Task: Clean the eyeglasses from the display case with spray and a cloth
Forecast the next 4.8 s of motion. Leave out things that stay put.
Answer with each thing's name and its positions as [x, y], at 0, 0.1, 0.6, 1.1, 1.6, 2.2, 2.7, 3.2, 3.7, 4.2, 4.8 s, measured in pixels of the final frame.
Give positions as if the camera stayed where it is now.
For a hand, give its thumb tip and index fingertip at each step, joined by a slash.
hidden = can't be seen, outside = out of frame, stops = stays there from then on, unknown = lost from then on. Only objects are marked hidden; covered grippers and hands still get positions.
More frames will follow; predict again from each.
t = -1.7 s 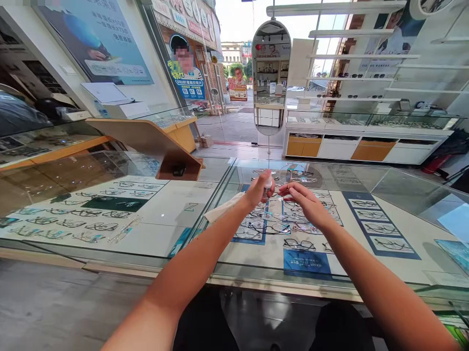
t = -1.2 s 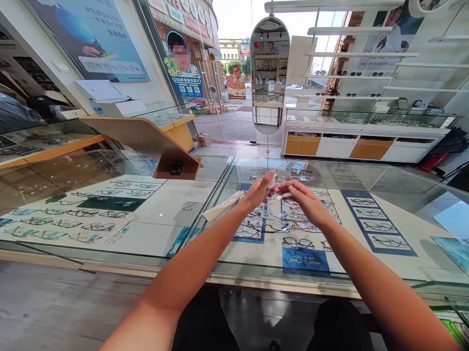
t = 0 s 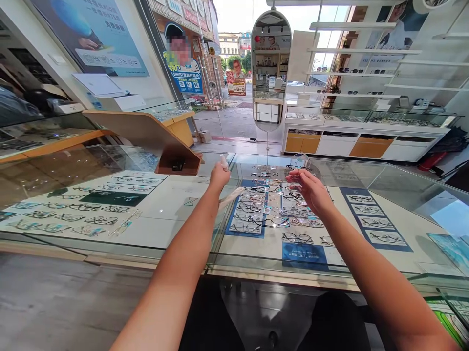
small white spray bottle: [224, 162] [224, 163] [229, 160] [234, 159] [231, 161] [230, 160] [230, 161] [232, 163] hidden hidden [232, 167]
left hand: [231, 173]/[226, 167] [230, 174]/[226, 168] [236, 167]/[234, 163] [230, 144]/[238, 153] [228, 144]/[232, 155] [227, 142]/[232, 152] [221, 142]/[229, 153] [224, 143]/[231, 155] [227, 150]/[223, 158] unknown

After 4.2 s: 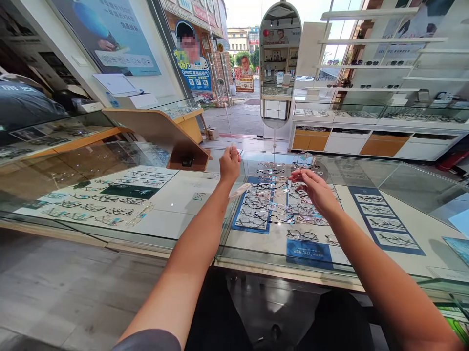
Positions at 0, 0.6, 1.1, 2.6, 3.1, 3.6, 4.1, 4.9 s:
thin metal-framed eyeglasses: [299, 168] [299, 168] [298, 168] [300, 169] [298, 170] [297, 170] [299, 169] [317, 161]
beige cleaning cloth: [240, 191] [240, 191] [240, 191] [282, 179] [282, 181] [283, 184] [284, 185] [283, 177]
right hand: [301, 173]/[293, 175] [301, 173]/[292, 176] [301, 174]/[292, 176] [302, 174]/[296, 178] [297, 179]/[292, 182] [297, 179]/[291, 180] [301, 176]/[296, 176] [318, 165]/[314, 166]

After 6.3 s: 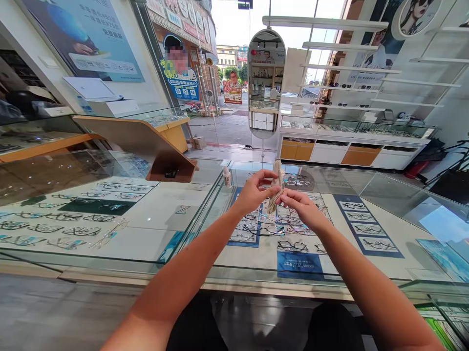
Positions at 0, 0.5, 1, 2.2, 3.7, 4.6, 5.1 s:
beige cleaning cloth: [276, 186] [277, 187] [275, 189] stops
left hand: [281, 189]/[277, 179] [282, 187]/[280, 181] [280, 187]/[281, 178] [286, 197]/[282, 187] stops

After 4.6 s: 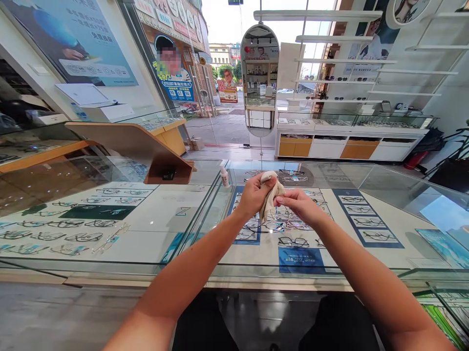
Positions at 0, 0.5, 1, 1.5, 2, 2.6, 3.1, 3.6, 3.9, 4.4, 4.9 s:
thin metal-framed eyeglasses: [278, 190] [279, 190] [286, 178] [287, 178] [286, 178] [287, 176] [286, 176] [283, 179] [285, 179] [287, 178] [289, 172]
beige cleaning cloth: [271, 193] [271, 189] [272, 191] [278, 201] [279, 198] [282, 197] [278, 195] [269, 187] [274, 193] [276, 194] [283, 195]
left hand: [276, 177]/[274, 186] [281, 183]/[277, 184] [268, 171]/[272, 182] [282, 183]/[288, 191] [284, 187]/[282, 181] [292, 195]/[290, 190] [284, 185]/[286, 189] [278, 180]/[274, 184] [281, 181]/[277, 193] [288, 189]/[283, 191] [289, 189]/[285, 197]
right hand: [276, 201]/[273, 206] [278, 196]/[275, 204] [290, 182]/[284, 188] [290, 181]/[283, 185] [287, 182]/[282, 185] [289, 179]/[283, 182] [286, 184]/[277, 182] [284, 187]/[282, 186] [286, 184]/[285, 186] [286, 185]/[286, 187] [292, 180]/[291, 185]

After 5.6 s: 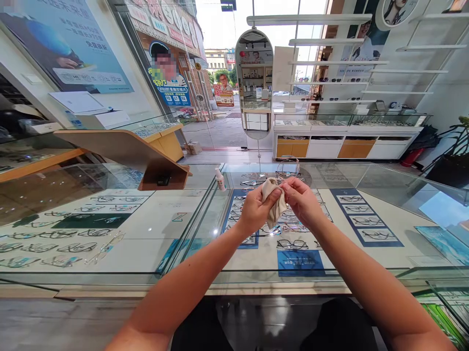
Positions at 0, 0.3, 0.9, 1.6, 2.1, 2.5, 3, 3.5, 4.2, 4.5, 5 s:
thin metal-framed eyeglasses: [284, 174] [283, 177] [289, 173] [298, 170] [291, 168] [277, 170] [275, 181] [273, 160] [280, 116] [281, 117] [285, 118]
beige cleaning cloth: [274, 200] [271, 199] [274, 185] [268, 195] [236, 199] [209, 202] stops
left hand: [281, 190]/[277, 199] [273, 184]/[271, 203] [275, 186]/[280, 186] [267, 184]/[265, 195] unknown
right hand: [284, 185]/[283, 190] [282, 187]/[282, 190] [284, 182]/[287, 189] [292, 178]/[294, 183] [290, 179]/[290, 183] [288, 183]/[285, 187] [283, 188]/[282, 197] [287, 173]/[303, 141] [292, 133]/[311, 97] [295, 131]/[312, 102] [305, 130]/[317, 101]

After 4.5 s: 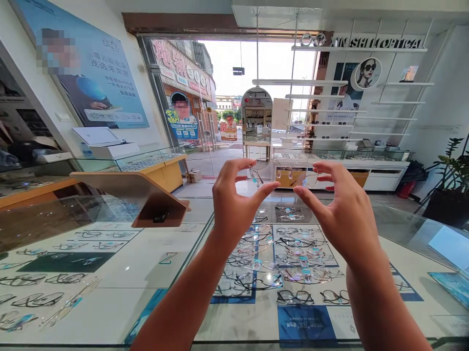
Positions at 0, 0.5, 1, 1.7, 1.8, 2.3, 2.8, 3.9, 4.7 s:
left hand: [279, 183]/[256, 164] [276, 187]/[263, 163] [279, 188]/[264, 168] [281, 190]/[265, 172] [281, 190]/[265, 172] [283, 191]/[267, 173] [285, 193]/[268, 174] [270, 187]/[259, 167] [276, 191]/[259, 172]
right hand: [297, 189]/[310, 164] [305, 187]/[314, 163] [307, 187]/[313, 165] [308, 189]/[312, 168] [307, 189]/[312, 168] [307, 190]/[311, 169] [307, 189]/[308, 171] [303, 191]/[305, 168] [308, 188]/[305, 166]

